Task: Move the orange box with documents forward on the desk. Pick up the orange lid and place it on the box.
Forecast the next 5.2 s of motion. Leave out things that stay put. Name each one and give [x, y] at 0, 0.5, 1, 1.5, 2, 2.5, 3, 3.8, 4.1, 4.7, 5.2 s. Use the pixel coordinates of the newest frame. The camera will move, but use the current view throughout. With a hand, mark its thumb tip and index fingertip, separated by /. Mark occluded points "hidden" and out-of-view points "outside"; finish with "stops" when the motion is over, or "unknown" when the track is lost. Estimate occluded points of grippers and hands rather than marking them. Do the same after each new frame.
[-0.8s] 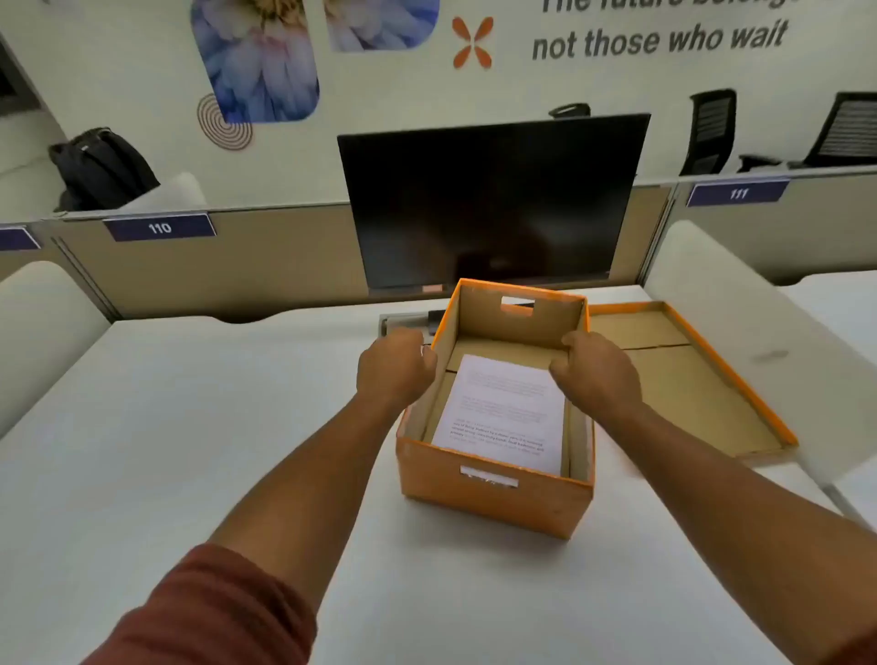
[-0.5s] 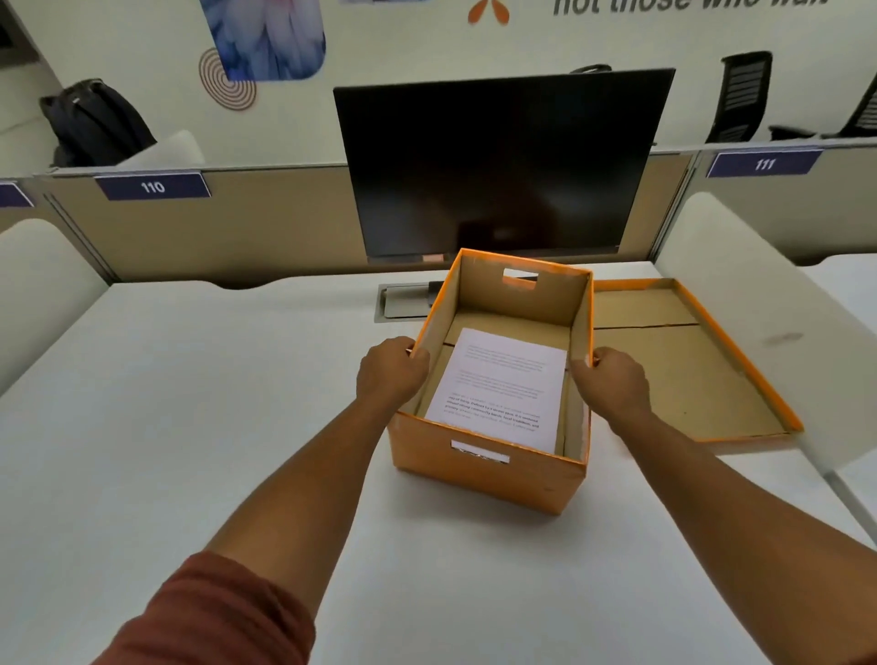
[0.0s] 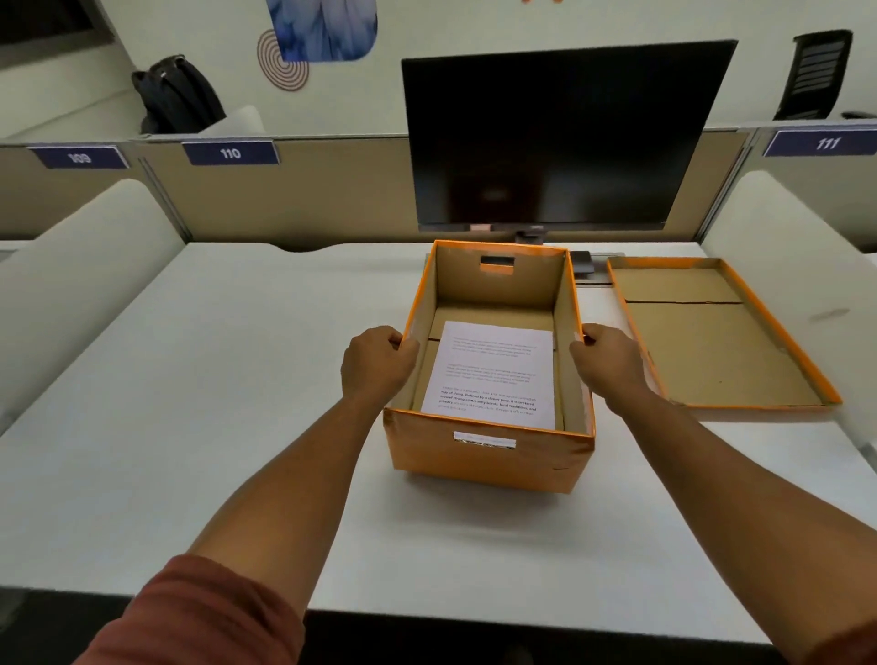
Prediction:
orange cardboard box with documents: [492, 370] [462, 397] [451, 380] stops
orange box lid: [710, 332] [710, 332] [710, 332] [710, 332] [720, 329] [728, 308] [652, 142] [511, 257] [482, 339] [469, 347] [461, 353]
left hand: [410, 339]/[406, 358] [370, 376]/[372, 390] [563, 312]/[561, 304] [672, 382]/[654, 389] [668, 378]/[661, 386] [678, 339]/[679, 352] [594, 306]/[595, 323] [391, 334]/[411, 350] [377, 357]/[378, 378] [364, 362]/[361, 386] [362, 379]/[362, 406]
right hand: [576, 344]/[572, 356] [552, 367]/[550, 367] [644, 372]/[639, 363] [731, 398]/[724, 387] [731, 404]/[724, 385] [702, 369]/[701, 362] [703, 266]/[722, 253] [664, 315]/[647, 298] [590, 410]/[591, 411] [570, 421]/[566, 418] [556, 434]/[553, 435]

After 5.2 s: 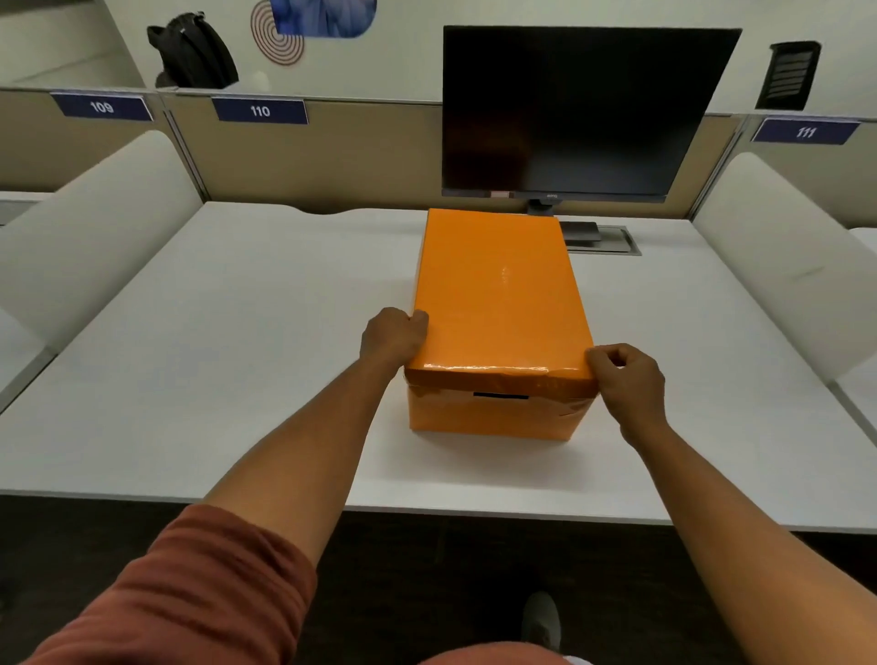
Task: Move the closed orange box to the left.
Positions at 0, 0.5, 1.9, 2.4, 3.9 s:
orange cardboard box with documents: [496, 413] [496, 413] [504, 392] [452, 367] [77, 274]
orange box lid: [500, 292] [501, 298] [500, 297] [458, 275] [155, 218]
left hand: [418, 308]/[415, 335] [443, 250]/[429, 233] [433, 276]/[424, 304] [379, 273]/[374, 290] [78, 215]/[81, 220]
right hand: [594, 351]/[589, 355] [551, 261]/[556, 251] [576, 290]/[567, 307] [527, 276]/[530, 288] [219, 220]/[233, 229]

